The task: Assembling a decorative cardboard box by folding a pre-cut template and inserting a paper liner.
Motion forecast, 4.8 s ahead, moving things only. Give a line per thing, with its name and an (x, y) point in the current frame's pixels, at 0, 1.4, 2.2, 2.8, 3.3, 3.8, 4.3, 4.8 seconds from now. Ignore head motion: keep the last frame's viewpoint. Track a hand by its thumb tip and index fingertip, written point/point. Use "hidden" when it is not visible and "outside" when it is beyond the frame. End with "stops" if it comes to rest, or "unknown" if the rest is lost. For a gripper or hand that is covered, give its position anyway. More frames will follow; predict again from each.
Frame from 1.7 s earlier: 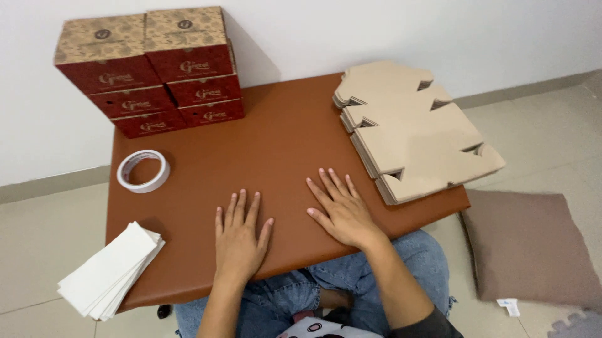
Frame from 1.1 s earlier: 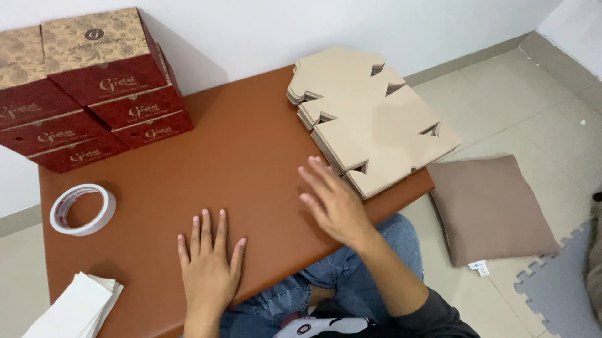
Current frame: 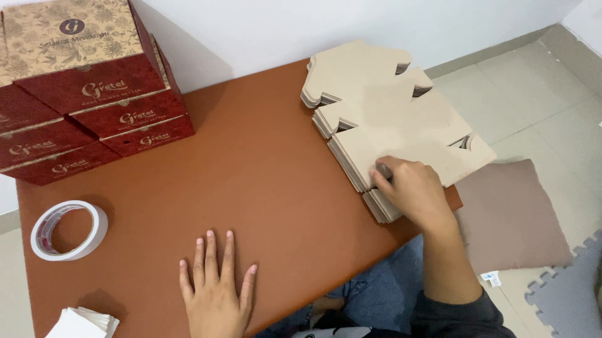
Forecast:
pre-cut cardboard box template: (393, 117) (393, 117) (393, 117) (380, 118) (378, 115) (343, 174) (275, 213) (256, 214)
left hand: (256, 268)/(228, 236) (252, 267)/(226, 234) (250, 266)/(225, 234) (366, 241)/(365, 197) (373, 242)/(363, 198) (305, 260)/(280, 227) (244, 333)/(217, 297) (218, 314)/(211, 328)
right hand: (376, 172)/(381, 170) (386, 220)/(384, 194) (379, 226)/(378, 191) (374, 216)/(372, 187) (389, 189)/(389, 191) (306, 274)/(302, 260) (317, 307)/(282, 292) (300, 285)/(290, 272)

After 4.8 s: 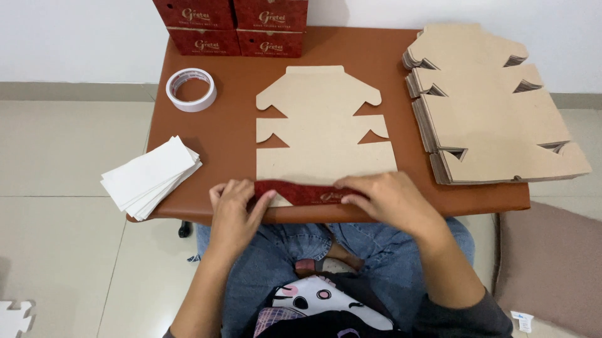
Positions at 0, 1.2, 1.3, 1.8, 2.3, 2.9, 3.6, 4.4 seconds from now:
pre-cut cardboard box template: (322, 146) (320, 136) (321, 136) (319, 137) (327, 170) (327, 158) stops
left hand: (274, 195)/(263, 206) (285, 191)/(282, 155) (286, 191)/(282, 155) (289, 194)/(281, 156) (259, 222)/(282, 203) (271, 167)/(261, 159) (290, 177)/(293, 155) (273, 169)/(274, 142)
right hand: (347, 198)/(341, 187) (333, 198)/(348, 163) (303, 206)/(315, 170) (350, 199)/(365, 163) (402, 226)/(386, 206) (388, 163)/(400, 139) (356, 195)/(352, 162) (338, 201)/(346, 165)

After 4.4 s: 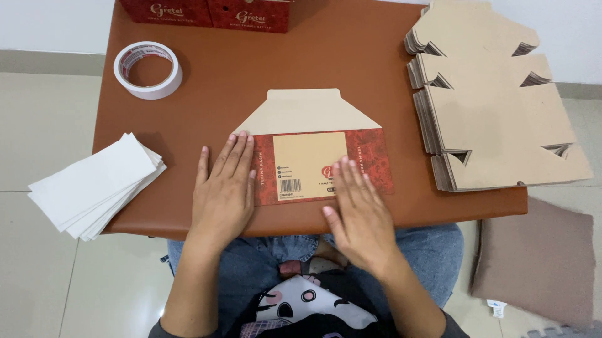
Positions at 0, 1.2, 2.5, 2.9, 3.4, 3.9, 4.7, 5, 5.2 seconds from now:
pre-cut cardboard box template: (309, 158) (307, 160) (328, 171) (309, 182) (305, 165) (298, 147) stops
left hand: (251, 173)/(251, 140) (254, 174)/(252, 142) (325, 206)/(306, 146) (292, 213)/(320, 159) (257, 96)/(276, 52) (235, 102)/(262, 109) (270, 155)/(261, 122) (277, 156)/(259, 120) (276, 157)/(268, 114)
right hand: (326, 209)/(335, 167) (334, 164)/(345, 129) (325, 262)/(320, 234) (372, 220)/(377, 192) (368, 235)/(359, 234) (363, 127)/(351, 113) (274, 227)/(282, 178) (344, 208)/(356, 170) (339, 164)/(342, 139)

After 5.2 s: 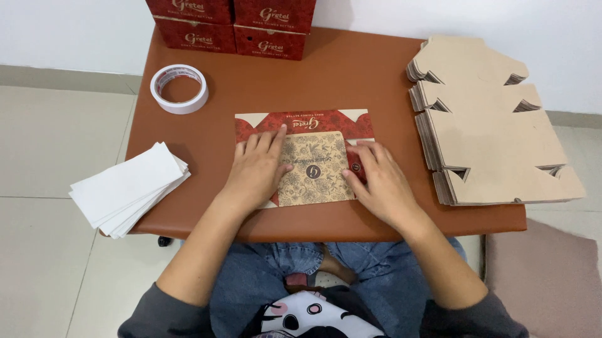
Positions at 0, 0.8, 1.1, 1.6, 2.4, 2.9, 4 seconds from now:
pre-cut cardboard box template: (309, 160) (310, 163) (312, 152) (323, 160) (319, 146) (319, 146) (310, 144)
left hand: (288, 168)/(283, 129) (287, 146)/(288, 140) (294, 109)/(290, 107) (303, 238)/(306, 237) (296, 233)/(303, 210) (294, 234)/(299, 211) (348, 247)/(334, 198)
right hand: (346, 174)/(349, 153) (333, 147)/(332, 144) (344, 117)/(340, 112) (354, 239)/(348, 237) (308, 249)/(313, 216) (346, 247)/(345, 216) (349, 239)/(344, 209)

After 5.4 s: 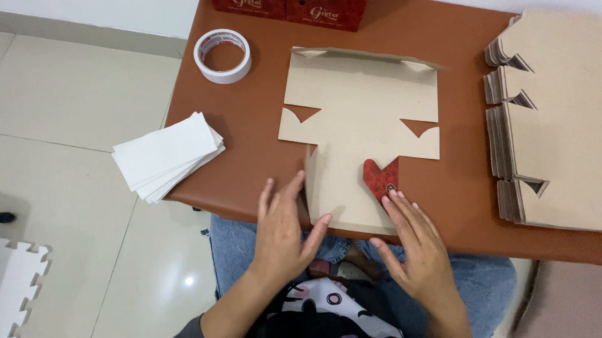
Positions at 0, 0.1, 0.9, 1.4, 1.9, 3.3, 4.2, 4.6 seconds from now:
pre-cut cardboard box template: (356, 133) (357, 133) (364, 134) (356, 135) (348, 132) (346, 143) (357, 150) (355, 151)
left hand: (327, 217)/(299, 178) (339, 222)/(323, 181) (339, 222)/(329, 173) (347, 204)/(360, 171) (347, 207)/(357, 175) (310, 153)/(277, 113) (352, 172)/(334, 127) (357, 211)/(359, 162)
right hand: (372, 242)/(386, 200) (372, 241)/(386, 200) (376, 243)/(385, 205) (440, 181)/(435, 151) (427, 147)/(397, 133) (371, 204)/(385, 165) (371, 209)/(384, 169) (382, 207)/(378, 179)

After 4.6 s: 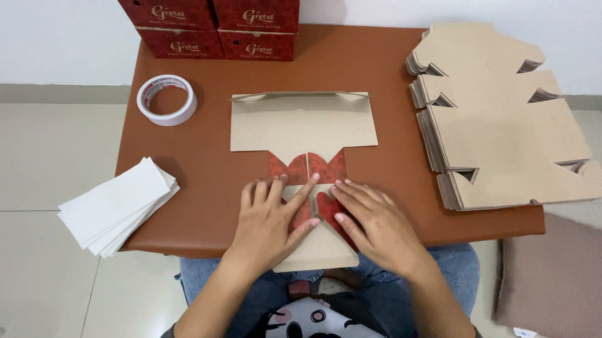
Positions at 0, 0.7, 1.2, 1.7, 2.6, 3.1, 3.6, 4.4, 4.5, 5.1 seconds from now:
pre-cut cardboard box template: (307, 169) (318, 175) (315, 178) (313, 177) (313, 178) (307, 178) (315, 174) stops
left hand: (318, 224)/(313, 179) (322, 251)/(330, 208) (328, 236)/(327, 199) (331, 230)/(338, 190) (316, 195)/(305, 153) (303, 177)/(242, 123) (306, 183)/(297, 154) (305, 153)/(299, 124) (302, 155)/(302, 126) (300, 156)/(269, 110)
right hand: (339, 217)/(332, 192) (367, 112)/(354, 97) (375, 130)/(385, 119) (355, 178)/(341, 160) (339, 196)/(337, 160) (335, 198)/(336, 159) (333, 197)/(336, 157) (364, 151)/(355, 129) (375, 126)/(387, 96) (350, 111)/(340, 104)

